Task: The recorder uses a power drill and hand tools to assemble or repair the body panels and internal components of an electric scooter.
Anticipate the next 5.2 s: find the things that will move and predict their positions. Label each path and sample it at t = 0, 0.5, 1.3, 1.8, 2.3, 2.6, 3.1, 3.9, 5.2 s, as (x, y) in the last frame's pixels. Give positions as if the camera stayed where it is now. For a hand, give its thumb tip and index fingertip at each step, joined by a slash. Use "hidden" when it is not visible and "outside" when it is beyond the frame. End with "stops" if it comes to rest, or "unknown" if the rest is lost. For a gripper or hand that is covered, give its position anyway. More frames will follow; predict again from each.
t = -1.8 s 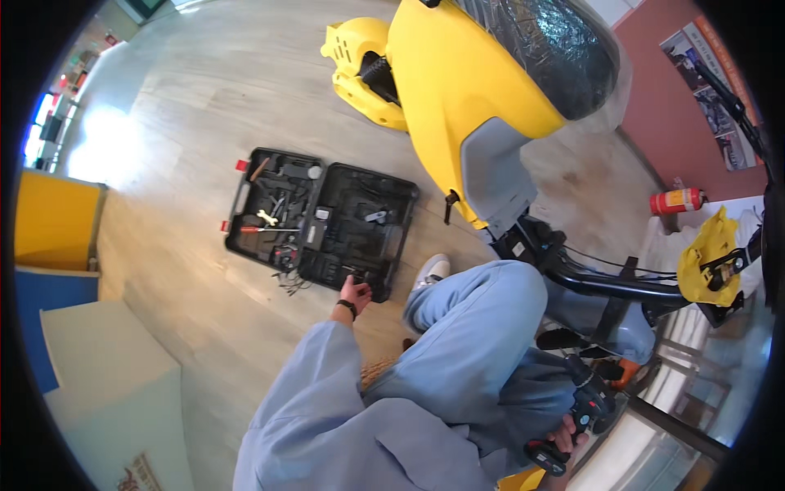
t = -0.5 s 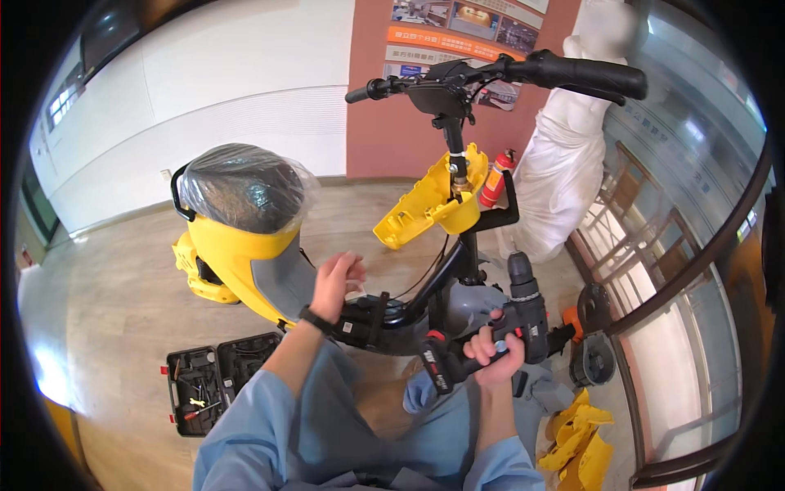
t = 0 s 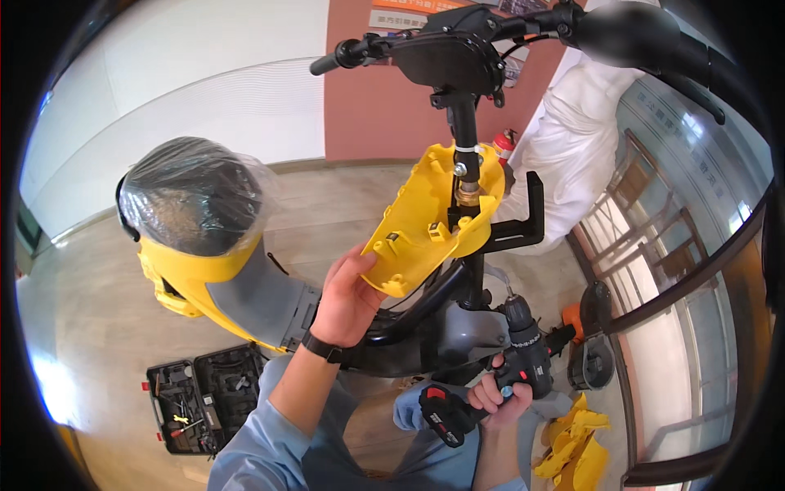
black and red cordless drill: (509, 366) (513, 367) (542, 374) (546, 372) (541, 372) (529, 369) (521, 362) (522, 365) (553, 385)
left hand: (369, 251)/(395, 239) (372, 283)/(393, 284) (438, 351)/(436, 354) (421, 337)/(430, 348) (425, 336)/(438, 352) (428, 338)/(435, 343) (437, 344)/(447, 349) (439, 389)/(443, 365) (399, 374)/(391, 371)
right hand: (522, 386)/(499, 362) (520, 385)/(498, 359) (561, 389)/(550, 370) (564, 388)/(552, 372) (558, 388)/(539, 373) (553, 381)/(533, 368) (541, 373)/(521, 361) (545, 367)/(533, 354) (571, 390)/(566, 378)

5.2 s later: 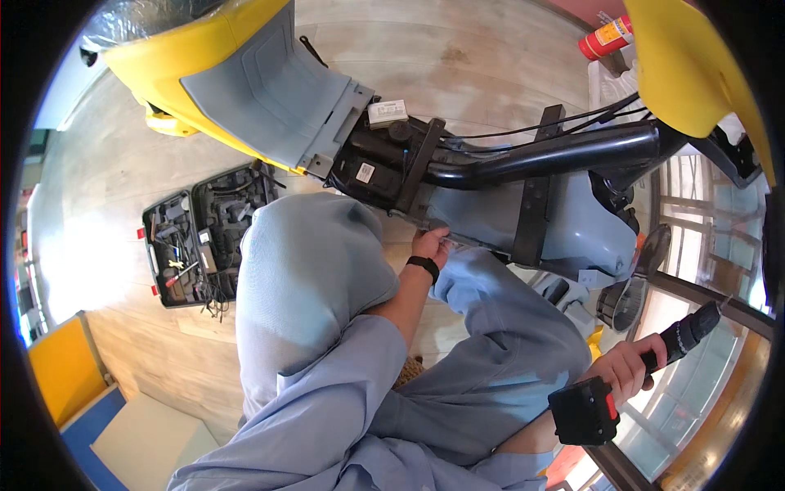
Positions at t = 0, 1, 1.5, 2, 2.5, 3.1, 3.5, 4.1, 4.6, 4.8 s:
black and red cordless drill: (644, 362) (592, 455) outside (576, 403) (575, 425) (613, 453) (550, 406) (504, 389) (432, 316) (457, 296)
left hand: (445, 228)/(436, 220) (426, 215)/(431, 215) (435, 226)/(437, 231) (441, 218)/(441, 226) (442, 219)/(435, 213) (522, 344)/(525, 343) (538, 458)/(529, 404) (499, 398)/(536, 376) (375, 251)/(381, 247) (405, 236)/(418, 227)
right hand: (656, 383)/(660, 364) (594, 474)/(585, 451) outside/(584, 473) (590, 419)/(588, 397) (585, 438)/(578, 424) (585, 458)/(606, 431) (532, 391)/(579, 391) (501, 396)/(476, 379) (432, 305)/(426, 319) (450, 285)/(438, 285)

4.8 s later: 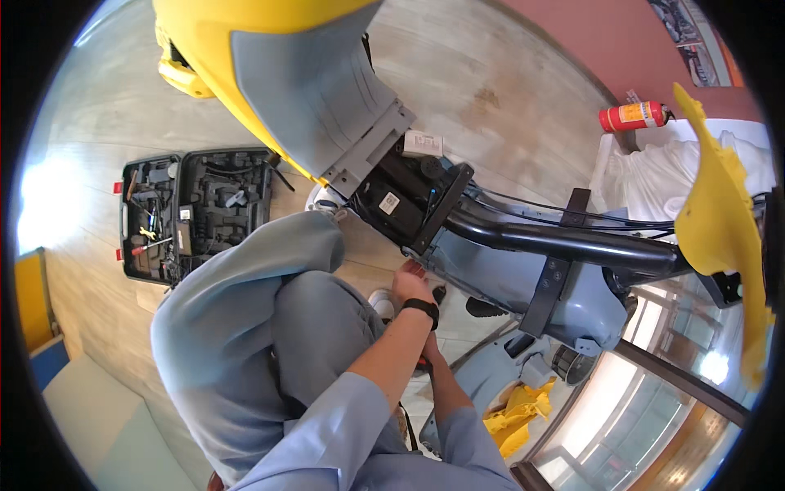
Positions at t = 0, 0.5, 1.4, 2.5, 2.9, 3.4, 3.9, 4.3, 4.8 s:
black and red cordless drill: (429, 329) (412, 334) (409, 332) (416, 329) (414, 327) (413, 329) (411, 327) (412, 328) (401, 285)
left hand: (395, 264)/(409, 257) (386, 242)/(408, 235) (385, 239)/(408, 236) (388, 244)/(409, 240) (385, 244)/(408, 242) (384, 241)/(408, 237) (386, 239)/(414, 240) (388, 240)/(415, 239) (402, 250)/(424, 249)
right hand: (425, 318)/(411, 314) (410, 293)/(402, 298) (410, 286)/(397, 287) (405, 277)/(393, 280) (405, 277)/(392, 283) (416, 288)/(402, 295) (422, 291)/(409, 300) (421, 281)/(407, 292) (419, 289)/(407, 301)

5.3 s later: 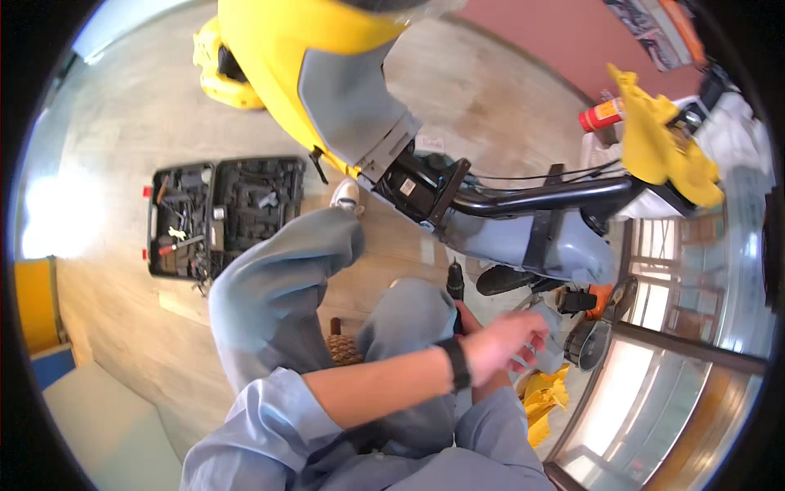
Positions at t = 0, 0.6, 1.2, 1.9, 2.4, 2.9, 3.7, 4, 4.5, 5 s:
black and red cordless drill: (456, 295) (464, 301) (433, 311) (434, 307) (436, 306) (433, 310) (414, 342) (420, 339) (418, 337) (425, 315)
left hand: (543, 324)/(545, 334) (438, 256)/(435, 255) (432, 250)/(430, 241) (438, 251)/(434, 245) (439, 248)/(436, 242) (439, 251)/(434, 243) (428, 277)/(418, 255) (428, 270)/(422, 254) (439, 259)/(430, 246) (440, 261)/(430, 254)
right hand: (449, 303)/(443, 314) (459, 311)/(452, 317) (431, 297)/(427, 308) (431, 283)/(427, 295) (431, 280)/(427, 292) (429, 285)/(424, 295) (415, 307)/(410, 306) (421, 306)/(417, 302) (421, 303)/(416, 302) (423, 287)/(416, 293)

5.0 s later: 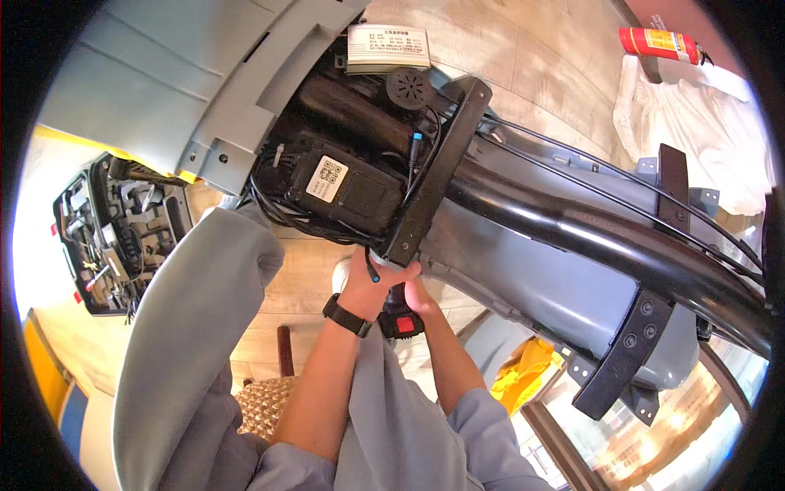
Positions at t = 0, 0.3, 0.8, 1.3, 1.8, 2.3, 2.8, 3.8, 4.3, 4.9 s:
left hand: (417, 269)/(402, 244) (416, 266)/(400, 245) (415, 262)/(399, 239) (411, 262)/(400, 238) (415, 262)/(404, 247) (426, 255)/(402, 251) (425, 256)/(410, 239) (423, 261)/(410, 231) stops
right hand: (394, 269)/(384, 279) (389, 265)/(382, 280) (392, 265)/(388, 276) (391, 262)/(384, 276) (390, 262)/(384, 275) (397, 255)/(384, 265) (397, 257)/(382, 256) (389, 250)/(372, 259) (388, 255)/(374, 252) (393, 254)/(382, 267)

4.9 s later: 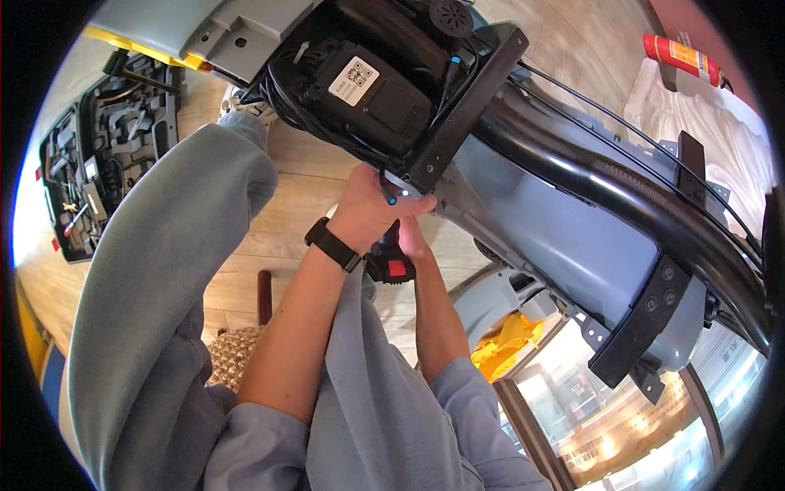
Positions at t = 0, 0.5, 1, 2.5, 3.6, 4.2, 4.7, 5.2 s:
black and red cordless drill: (390, 254) (390, 258) (401, 275) (391, 267) stops
left hand: (434, 203)/(424, 171) (430, 201)/(418, 177) (432, 205)/(427, 169) (418, 200)/(405, 172) (424, 199)/(415, 181) (431, 200)/(415, 177) (430, 197)/(421, 182) (435, 200)/(417, 175)
right hand: (396, 201)/(381, 213) (393, 207)/(383, 218) (385, 253)/(392, 254) (380, 220)/(382, 221) (385, 216)/(385, 217) (375, 217)/(374, 225) (379, 215)/(377, 225) (373, 224)/(377, 235)

